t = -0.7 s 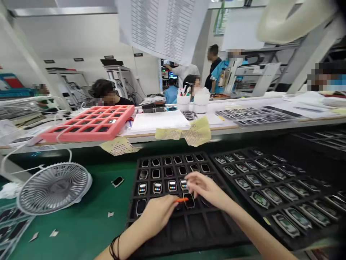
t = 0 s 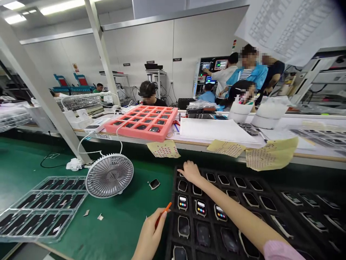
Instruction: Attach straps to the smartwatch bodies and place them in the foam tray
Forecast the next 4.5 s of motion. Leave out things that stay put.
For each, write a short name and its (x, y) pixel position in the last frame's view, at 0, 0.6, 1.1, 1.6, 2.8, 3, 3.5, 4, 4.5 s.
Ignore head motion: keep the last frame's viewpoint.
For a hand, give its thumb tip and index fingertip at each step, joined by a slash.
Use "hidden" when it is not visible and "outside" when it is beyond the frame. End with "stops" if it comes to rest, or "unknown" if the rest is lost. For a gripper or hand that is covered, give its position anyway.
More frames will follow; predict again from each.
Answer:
orange pry tool: (164, 212) (171, 222) (175, 206) (178, 209) (147, 213) (147, 218) (161, 208) (185, 198) (184, 200)
silver smartwatch body: (181, 173) (180, 170) (180, 197) (182, 202) (180, 170) (181, 175) stops
silver smartwatch body: (195, 174) (195, 174) (195, 174) (195, 174) hidden hidden (191, 174) (190, 193) (189, 196)
left hand: (166, 212)/(171, 211) (170, 234)/(173, 225) (174, 211)/(178, 224) (178, 211)/(182, 224) (154, 210)/(147, 225) (153, 216)/(146, 229) (162, 210)/(164, 215) (185, 201)/(186, 214) (184, 202)/(187, 217)
right hand: (179, 168)/(183, 168) (177, 169)/(179, 167) (173, 186)/(175, 191) (174, 190)/(176, 197) (180, 166)/(179, 166) (180, 171)/(180, 171) (187, 172)/(188, 172) (184, 183)/(185, 187) (184, 186)/(185, 192)

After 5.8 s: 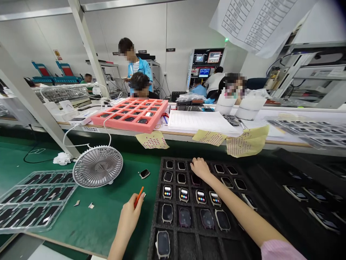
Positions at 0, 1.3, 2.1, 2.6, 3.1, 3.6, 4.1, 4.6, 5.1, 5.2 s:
orange pry tool: (139, 196) (177, 185) (158, 182) (141, 195) (184, 195) (240, 229) (242, 207) (237, 199) (251, 202) (255, 203)
silver smartwatch body: (193, 165) (181, 180) (179, 176) (194, 164) stops
silver smartwatch body: (205, 168) (205, 168) (205, 168) (206, 166) (207, 164) (258, 199) (268, 208) (273, 203) (272, 200) (269, 202)
left hand: (144, 194)/(142, 206) (177, 186)/(179, 197) (165, 180)/(163, 191) (147, 193)/(143, 204) (182, 199)/(183, 204) (235, 228)/(236, 227) (240, 209)/(241, 206) (236, 200)/(237, 195) (253, 203)/(248, 217) (258, 205)/(251, 218)
right hand: (192, 164)/(193, 163) (177, 171)/(179, 174) (178, 166)/(178, 167) (197, 161)/(196, 160) (204, 159)/(204, 160) (263, 194)/(259, 194) (274, 205)/(267, 203) (278, 196)/(269, 193) (271, 189)/(263, 193) (266, 188)/(260, 195)

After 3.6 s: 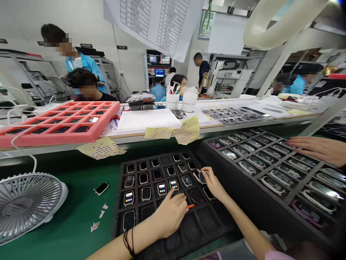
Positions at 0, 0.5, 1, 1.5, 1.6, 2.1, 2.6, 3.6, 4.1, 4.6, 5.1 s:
orange pry tool: (190, 207) (192, 187) (188, 181) (192, 181) (194, 181) (192, 182) (180, 185) (94, 224) (142, 192) (147, 187) (147, 187)
silver smartwatch body: (201, 176) (207, 180) (208, 175) (203, 174) (200, 177) (196, 179) (183, 183) (163, 161) stops
silver smartwatch body: (176, 157) (176, 157) (176, 157) (176, 157) (176, 157) (176, 157) (176, 157) (174, 158) (153, 171) (143, 185) (142, 185)
left hand: (186, 208)/(188, 206) (190, 189)/(191, 186) (187, 183)/(189, 178) (192, 182)/(192, 194) (194, 182)/(193, 194) (194, 182)/(191, 196) (180, 187)/(180, 201) (100, 221)/(95, 236) (137, 196)/(145, 200) (144, 190)/(149, 202) (145, 189)/(150, 202)
right hand: (202, 170)/(202, 171) (209, 176)/(206, 177) (209, 169)/(206, 168) (202, 166)/(199, 170) (198, 167)/(197, 173) (194, 169)/(195, 177) (179, 172)/(181, 179) (170, 155)/(172, 154) (154, 165)/(153, 165) (145, 174)/(147, 179) (146, 175)/(147, 179)

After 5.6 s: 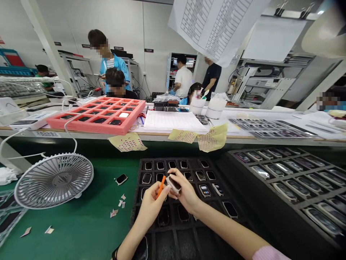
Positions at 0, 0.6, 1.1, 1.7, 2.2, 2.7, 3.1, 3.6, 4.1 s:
orange pry tool: (161, 186) (116, 198) (142, 188) (178, 186) (178, 188) (167, 184) (117, 197) (121, 198) (183, 192)
silver smartwatch body: (174, 184) (194, 162) stops
silver smartwatch body: (204, 164) (203, 163) (202, 162) (184, 181) (183, 186) (178, 187) (204, 160) (205, 164) (205, 164)
silver smartwatch body: (211, 176) (211, 176) (211, 176) (211, 176) (211, 176) (211, 176) (211, 176) (210, 172) (189, 187)
left hand: (170, 185)/(168, 194) (125, 197)/(118, 209) (143, 192)/(144, 196) (178, 188)/(179, 201) (178, 189)/(178, 203) (175, 184)/(172, 193) (125, 195)/(118, 208) (128, 195)/(125, 201) (182, 195)/(186, 204)
right hand: (170, 176)/(168, 176) (192, 157)/(193, 157) (197, 155)/(199, 159) (181, 172)/(180, 175) (180, 175)/(177, 179) (173, 177)/(173, 178) (199, 154)/(203, 158) (206, 171)/(209, 171) (186, 178)/(185, 179)

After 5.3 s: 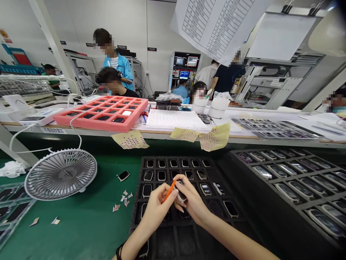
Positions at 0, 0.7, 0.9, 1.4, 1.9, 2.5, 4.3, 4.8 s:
orange pry tool: (169, 191) (117, 195) (130, 192) (175, 195) (181, 191) (180, 192) hidden hidden
silver smartwatch body: (181, 194) (211, 172) stops
silver smartwatch body: (202, 174) (202, 174) (199, 173) (190, 179) (185, 188) (183, 189) (202, 173) (202, 173)
left hand: (176, 189)/(174, 198) (124, 193)/(121, 197) (136, 190)/(135, 194) (174, 197)/(177, 207) (178, 193)/(181, 206) (178, 193)/(182, 209) unknown
right hand: (176, 181)/(174, 182) (206, 166)/(208, 169) (199, 171)/(200, 173) (192, 171)/(188, 171) (182, 176)/(181, 180) (179, 178)/(178, 182) (230, 156)/(240, 147) (230, 156)/(240, 148)

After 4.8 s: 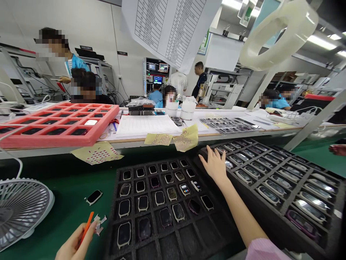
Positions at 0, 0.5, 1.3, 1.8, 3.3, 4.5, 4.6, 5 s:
orange pry tool: hidden (87, 232) (119, 213) (148, 203) (91, 227) (137, 199) stops
silver smartwatch body: (169, 178) (169, 178) (163, 177) (153, 196) (166, 177) (162, 183) stops
purple smartwatch body: (155, 181) (155, 181) (155, 181) (155, 181) (155, 181) (144, 193) (143, 193) (145, 196)
right hand: (201, 155)/(208, 147) (198, 157)/(200, 149) (158, 178)/(160, 180) (147, 186)/(150, 192) (162, 176)/(163, 179) (137, 185)/(138, 188) (137, 186)/(139, 189) (136, 188)/(143, 196)

